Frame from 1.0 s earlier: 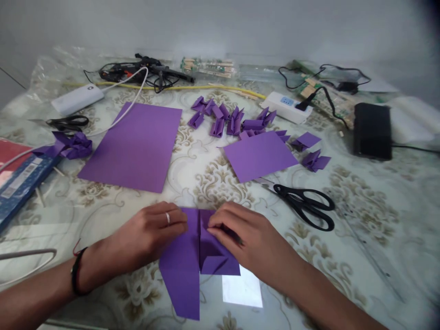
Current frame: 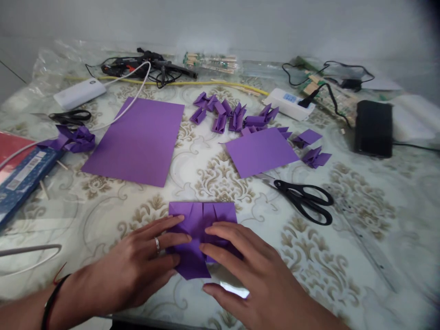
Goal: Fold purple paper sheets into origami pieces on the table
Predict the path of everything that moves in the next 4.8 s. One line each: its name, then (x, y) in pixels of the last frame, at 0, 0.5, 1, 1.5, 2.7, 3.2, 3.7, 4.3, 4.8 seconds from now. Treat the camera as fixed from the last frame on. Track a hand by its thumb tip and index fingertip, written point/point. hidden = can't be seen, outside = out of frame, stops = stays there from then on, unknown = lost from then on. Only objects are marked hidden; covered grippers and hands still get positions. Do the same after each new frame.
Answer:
partly folded purple origami paper: (200, 236) (201, 231) (202, 230) (203, 231) (203, 230) (206, 229) stops
left hand: (172, 261)/(182, 267) (180, 244)/(183, 243) (177, 248)/(196, 242) (174, 252)/(200, 245) (198, 263)/(220, 234) (198, 244)/(221, 230) (213, 253)/(226, 220) (208, 248)/(228, 222) (207, 249)/(228, 223)
right hand: (206, 275)/(201, 249) (199, 241)/(197, 229) (196, 234)/(202, 231) (220, 253)/(214, 234) (213, 246)/(205, 215) (218, 239)/(212, 205) (232, 244)/(228, 208) (238, 292)/(225, 253) (229, 234)/(218, 205)

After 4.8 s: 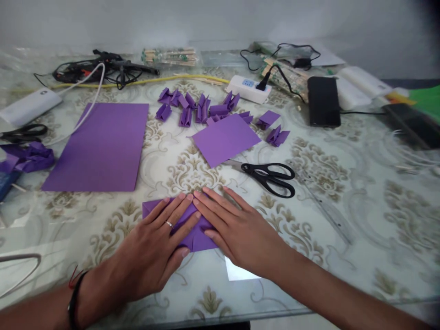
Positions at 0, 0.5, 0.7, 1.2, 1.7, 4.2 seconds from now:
partly folded purple origami paper: (184, 224) (183, 222) (171, 228) (167, 235) (162, 239) (178, 235)
left hand: (185, 244)/(201, 215) (185, 242)/(197, 207) (157, 229)/(169, 198) (159, 240)/(172, 224) (138, 220)/(146, 226) unknown
right hand: (203, 226)/(190, 199) (210, 225)/(200, 208) (184, 262)/(184, 235) (180, 249)/(183, 231) (201, 223)/(193, 224) (198, 206)/(192, 187)

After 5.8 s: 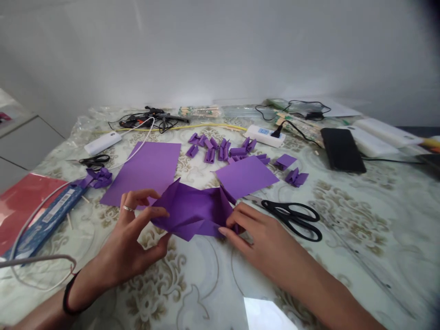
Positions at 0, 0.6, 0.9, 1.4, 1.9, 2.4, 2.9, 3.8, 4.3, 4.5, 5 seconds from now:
partly folded purple origami paper: (197, 211) (199, 212) (198, 213) (197, 215) (196, 214) (192, 219) (190, 218) (189, 217) (192, 215) stops
left hand: (163, 226)/(168, 218) (166, 225)/(173, 207) (165, 213)/(165, 207) (183, 235)/(183, 216) (164, 232)/(193, 222) (175, 223)/(175, 227) (157, 217)/(167, 205) (164, 219)/(180, 202) (166, 208)/(183, 190) (163, 211)/(183, 199) (166, 202)/(177, 205)
right hand: (224, 226)/(226, 231) (217, 227)/(218, 239) (218, 227)/(219, 239) (215, 230)/(214, 237) (213, 234)/(210, 236) (210, 235)/(208, 238) (218, 227)/(212, 226) (224, 229)/(207, 210) (215, 220)/(211, 210) (208, 211)/(216, 217) (208, 203)/(217, 212)

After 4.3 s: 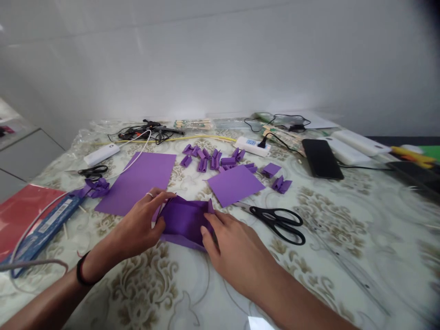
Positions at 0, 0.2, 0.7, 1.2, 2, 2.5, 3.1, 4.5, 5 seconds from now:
partly folded purple origami paper: (184, 222) (184, 223) (185, 221) (189, 208) (192, 207) (192, 229) (197, 241) (200, 266) (209, 269)
left hand: (160, 216)/(176, 198) (157, 219)/(176, 206) (160, 210)/(171, 213) (163, 210)/(176, 201) (162, 215)/(174, 190) (171, 235)/(177, 201) (189, 258)/(188, 215) (182, 256)/(193, 234) (192, 252)/(200, 250)
right hand: (205, 226)/(203, 217) (199, 217)/(207, 224) (199, 210)/(208, 219) (203, 205)/(208, 204) (213, 213)/(206, 199) (206, 228)/(206, 210) (210, 254)/(209, 213) (228, 251)/(213, 248) (226, 252)/(217, 249)

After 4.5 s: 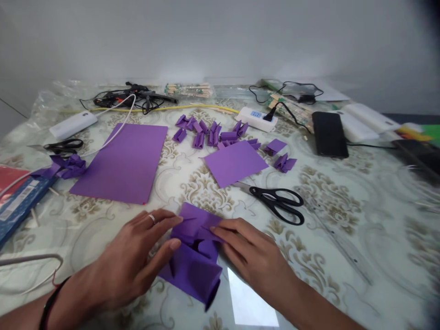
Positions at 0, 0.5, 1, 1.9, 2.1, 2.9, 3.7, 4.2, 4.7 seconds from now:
partly folded purple origami paper: (194, 253) (203, 255) (202, 255) (201, 261) (202, 261) (199, 262) stops
left hand: (174, 244)/(186, 220) (185, 238)/(194, 236) (186, 229)/(196, 232) (174, 250)/(193, 241) (175, 249)/(192, 239) (188, 235)/(190, 240) (185, 233)/(195, 240) (166, 256)/(191, 248) (176, 267)/(199, 239)
right hand: (225, 235)/(208, 232) (223, 236)/(213, 233) (219, 234)/(211, 238) (227, 241)/(213, 241) (227, 237)/(212, 238) (220, 245)/(210, 244) (222, 237)/(209, 243) (229, 268)/(211, 245) (213, 292)/(201, 239)

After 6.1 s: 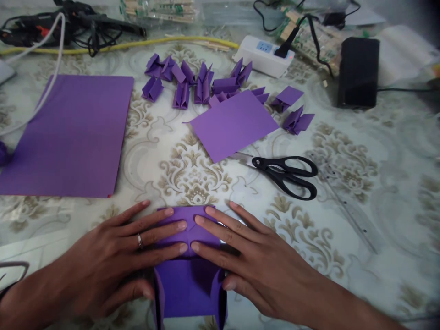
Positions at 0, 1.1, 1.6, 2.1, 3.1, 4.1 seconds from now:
partly folded purple origami paper: (189, 262) (191, 260) (191, 260) (190, 258) (180, 242) (180, 240)
left hand: (158, 287)/(188, 247) (159, 295)/(192, 242) (157, 302)/(191, 246) (163, 278)/(195, 238) (163, 250)/(198, 235) (157, 252)/(194, 242)
right hand: (214, 278)/(191, 247) (224, 289)/(201, 242) (225, 268)/(206, 225) (240, 245)/(221, 214) (213, 273)/(196, 240) (203, 285)/(193, 248)

